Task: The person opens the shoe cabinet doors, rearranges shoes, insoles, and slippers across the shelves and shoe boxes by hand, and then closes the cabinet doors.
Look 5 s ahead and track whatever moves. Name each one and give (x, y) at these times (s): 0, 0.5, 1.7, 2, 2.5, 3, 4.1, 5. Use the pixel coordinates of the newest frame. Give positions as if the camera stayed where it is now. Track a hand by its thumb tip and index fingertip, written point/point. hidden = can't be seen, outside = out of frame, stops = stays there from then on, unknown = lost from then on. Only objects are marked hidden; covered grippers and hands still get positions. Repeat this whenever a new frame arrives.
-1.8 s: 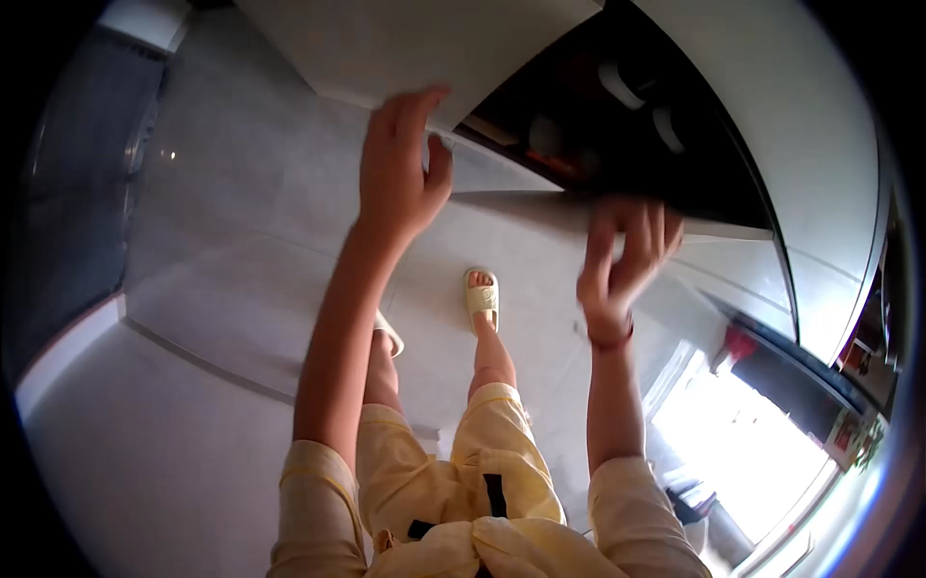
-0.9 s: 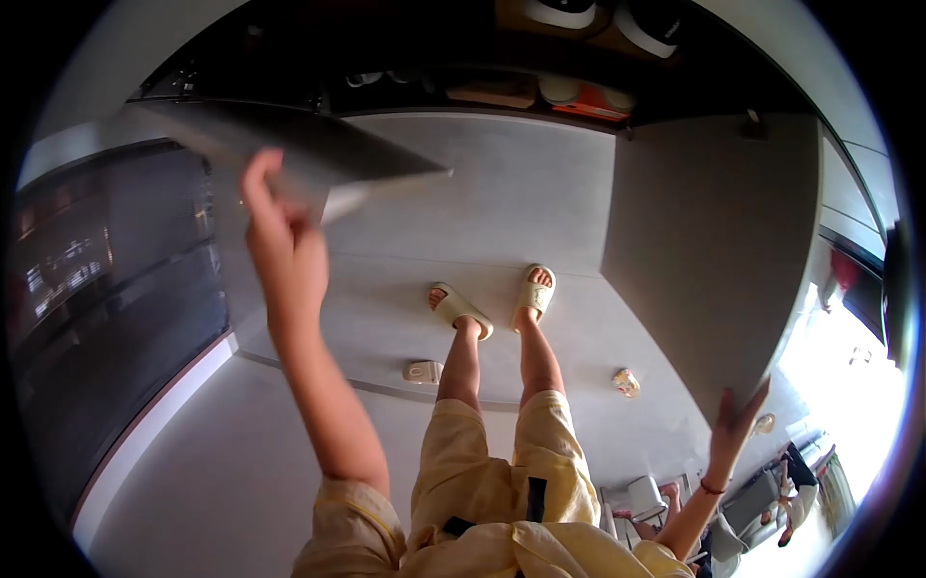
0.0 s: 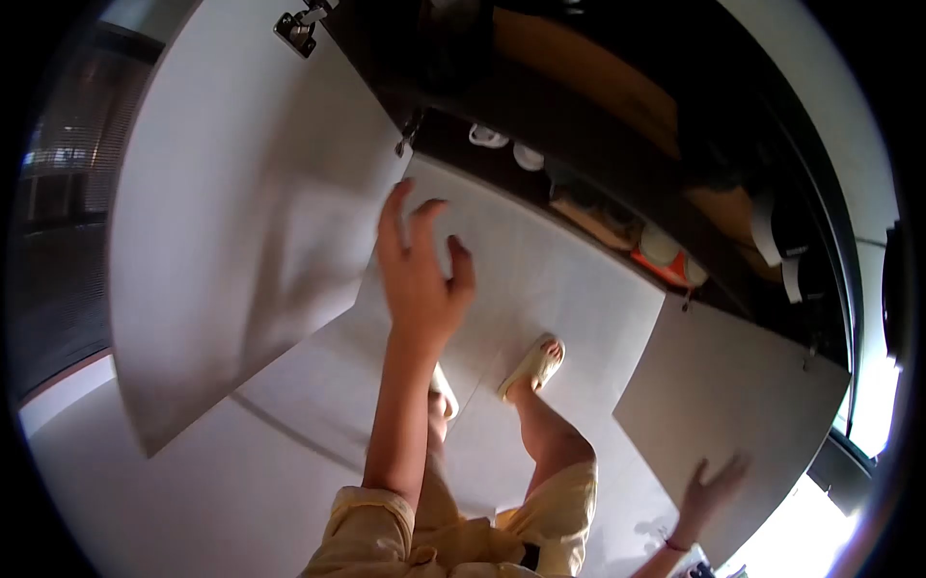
black leather dress shoe: hidden (440, 49) (438, 47) (444, 47) (404, 72) (406, 79) hidden hidden
black leather dress shoe: hidden hidden (539, 32) (597, 69) (594, 78) (595, 77) (488, 67) (467, 77)
left hand: (446, 244)/(443, 204) (463, 99)/(459, 84) (462, 101)/(411, 83) (469, 91)/(395, 69) (434, 112)/(379, 107) (438, 118)/(379, 112) (414, 100)/(400, 100) (403, 144)/(392, 88)
right hand: (711, 463)/(742, 453) (553, 152)/(553, 136) (593, 95)/(654, 96) (615, 109)/(669, 111) (604, 113)/(676, 106) (613, 123)/(674, 103) (649, 149)/(641, 93) (585, 107)/(620, 61)

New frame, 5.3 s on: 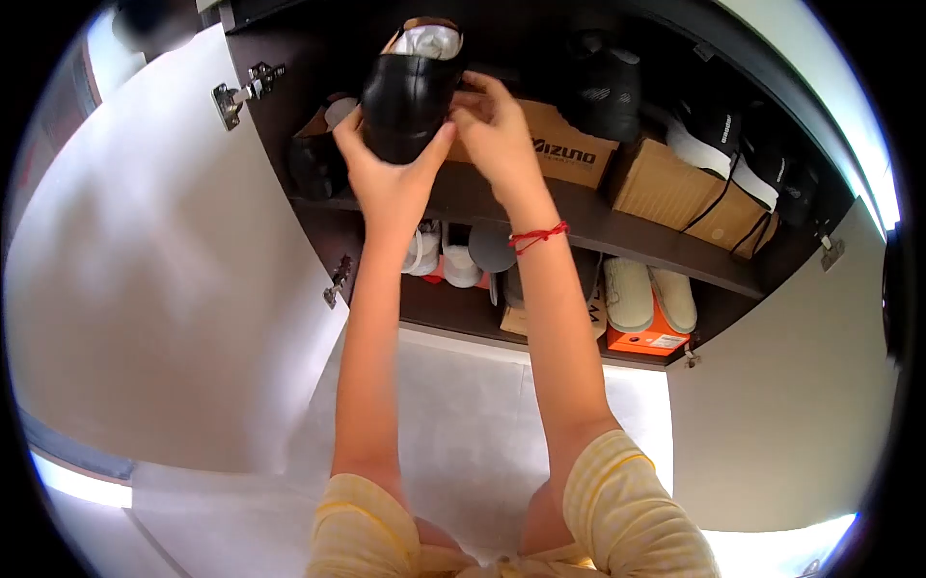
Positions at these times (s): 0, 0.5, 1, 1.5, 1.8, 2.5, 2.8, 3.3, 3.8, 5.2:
black leather dress shoe: (321, 149) (321, 149) (317, 145) (320, 147) (337, 141) (249, 128) (194, 134) (269, 109) (488, 98) (482, 79)
black leather dress shoe: (412, 90) (409, 72) (405, 84) (397, 84) (399, 80) (410, 71) (405, 61) (405, 61) (405, 61) (414, 62)
left hand: (451, 126)/(370, 106) (413, 131)/(381, 115) (356, 157)/(343, 131) (353, 175)/(288, 146) (372, 169)/(305, 148) (266, 167)/(198, 140) (206, 201)/(121, 163) (307, 200)/(136, 158) (546, 200)/(409, 98) (426, 101)/(378, 49)
right hand: (449, 111)/(462, 79) (413, 141)/(424, 87) (402, 136)/(435, 71) (398, 148)/(435, 74) (404, 141)/(441, 73) (425, 114)/(436, 94) (412, 101)/(416, 96) (432, 42)/(444, 19) (567, 41)/(558, 47) (476, 118)/(529, 67)

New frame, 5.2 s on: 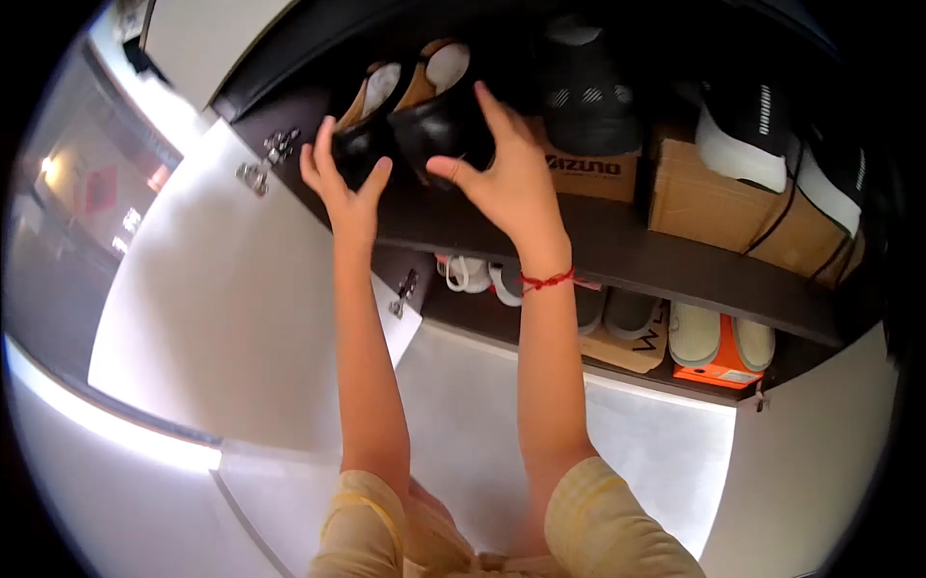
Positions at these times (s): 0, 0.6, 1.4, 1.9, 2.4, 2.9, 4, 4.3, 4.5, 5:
black leather dress shoe: (365, 123) (365, 136) (385, 123) (375, 126) stops
all-black sneaker: (589, 94) (589, 94) (588, 79) (541, 87) stops
black sneaker with white sole: (744, 133) (744, 133) (744, 133) (744, 133) (744, 133) (744, 133) (831, 149) (789, 143) hidden hidden
left hand: (388, 157)/(329, 122) (383, 175)/(343, 139) (397, 161)/(372, 135) (359, 179)/(345, 154) (465, 218)/(460, 173) (671, 263)/(689, 207) (853, 206)/(787, 98) (806, 214)/(788, 133) (695, 216)/(684, 168) (765, 422)/(753, 77)
right hand: (430, 167)/(486, 85) (414, 178)/(474, 116) (559, 137)/(636, 113) (570, 103)/(589, 106) unknown

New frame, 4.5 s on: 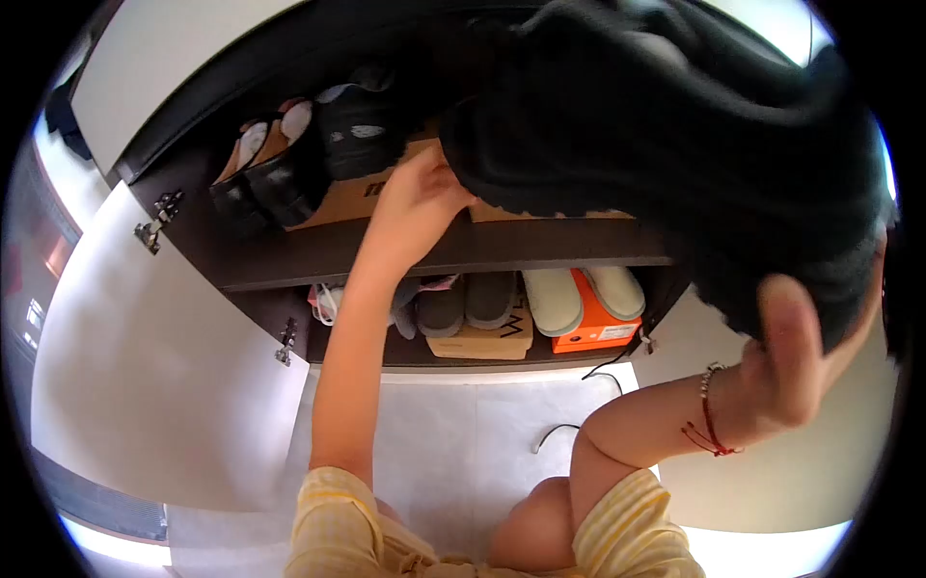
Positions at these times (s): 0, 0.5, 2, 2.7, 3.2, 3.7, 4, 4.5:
black leather dress shoe: (242, 179) (242, 179) (242, 179) (242, 179) (242, 179) (242, 179) (242, 179) (195, 211)
all-black sneaker: (680, 152) (485, 52) (472, 92) (476, 102) stops
brown Mizuno shoe box: (354, 192) (354, 192) (354, 192) (373, 192) (350, 196) (323, 199) (326, 197) (304, 204)
left hand: (472, 182)/(465, 154) (514, 259)/(405, 69) (328, 245)/(304, 227) (308, 228)/(277, 221) (268, 210)/(250, 210) (275, 224)/(257, 217) (268, 221)/(247, 216) (216, 251)/(208, 239)
right hand: (789, 294)/(837, 225) (537, 187)/(734, 79) (449, 123)/(528, 94) (419, 201)/(463, 165) (410, 216)/(427, 170) (373, 235)/(378, 178) (371, 235)/(375, 174) (337, 210)/(350, 155)

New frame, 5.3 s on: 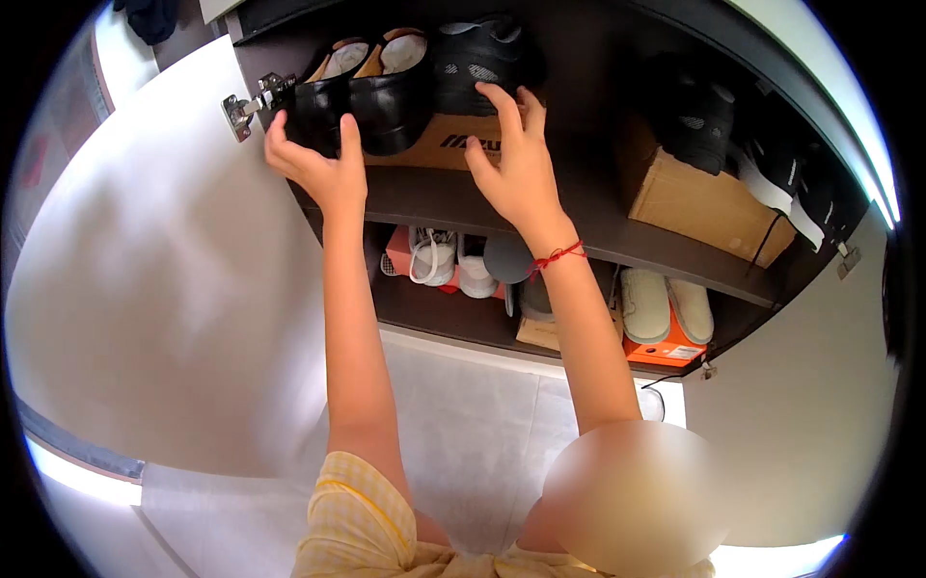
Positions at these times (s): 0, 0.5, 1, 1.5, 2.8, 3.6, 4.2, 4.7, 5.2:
all-black sneaker: (477, 65) (477, 65) (481, 64) (486, 71) hidden (492, 86) (492, 86) hidden hidden
all-black sneaker: (694, 120) (694, 120) (702, 112) (712, 123) hidden (714, 141) stops
black shoelace: (658, 397) (658, 397) (658, 397) (658, 397) (638, 427) (615, 260) (670, 224) (651, 213) (667, 216)
left hand: (350, 115)/(282, 114) (375, 118)/(365, 124) (505, 109)/(496, 62) (517, 115)/(499, 70) (571, 141)/(576, 108) (536, 150)/(562, 117) (558, 207)/(550, 181) (521, 257)/(517, 274) (515, 257)/(507, 270)
right hand: (475, 142)/(485, 88) (592, 134)/(588, 116) (673, 129)/(733, 124) (683, 132)/(748, 135) (633, 376)/(635, 377) (655, 5)/(587, 7) (577, 173)/(590, 189) (560, 171)/(580, 172) (588, 184)/(594, 184)

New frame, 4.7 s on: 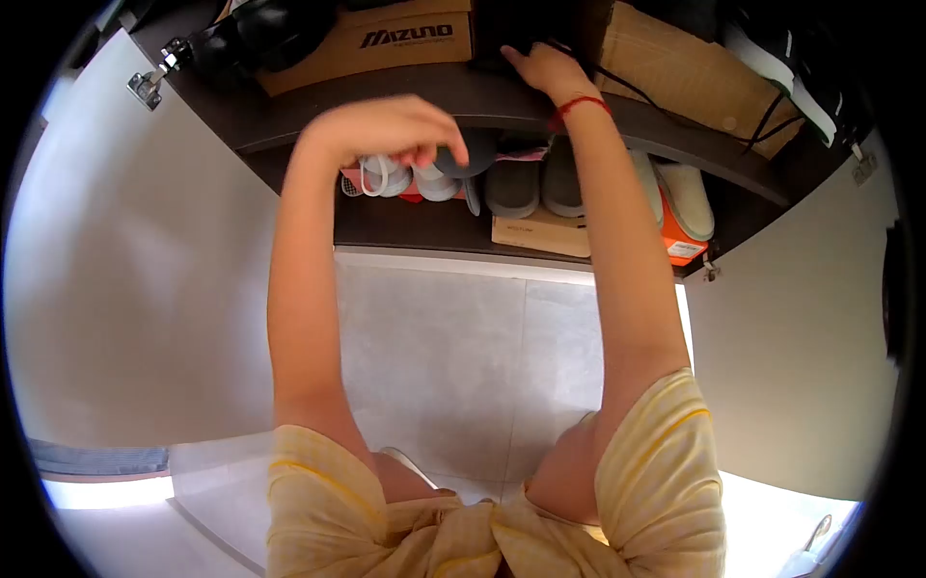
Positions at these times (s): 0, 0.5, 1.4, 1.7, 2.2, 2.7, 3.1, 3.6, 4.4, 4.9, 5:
black shoelace: (622, 84) (639, 80) (548, 280) stops
grey insole: (467, 155) (473, 149) (339, 195) (382, 216) (594, 230) (603, 207) (574, 213) (569, 203) (596, 198) (580, 181) (576, 182)
left hand: (452, 139)/(455, 161) (467, 149)/(462, 165) (256, 152)/(277, 138) (288, 204)/(298, 200) (392, 216)/(385, 221) (529, 208)/(526, 171) (572, 242)/(556, 198) (560, 211)/(561, 196) (595, 201)/(601, 201) (585, 182)/(584, 187) (581, 182)/(572, 179)
right hand: (505, 49)/(533, 50) (535, 54)/(547, 57) (394, 239)/(387, 171) (420, 254)/(414, 217) (623, 243)/(621, 222) (586, 200)/(603, 195) (548, 181)/(562, 156) (551, 168)/(564, 149) (580, 160)/(602, 146) (567, 145)/(583, 144) (559, 143)/(578, 143)

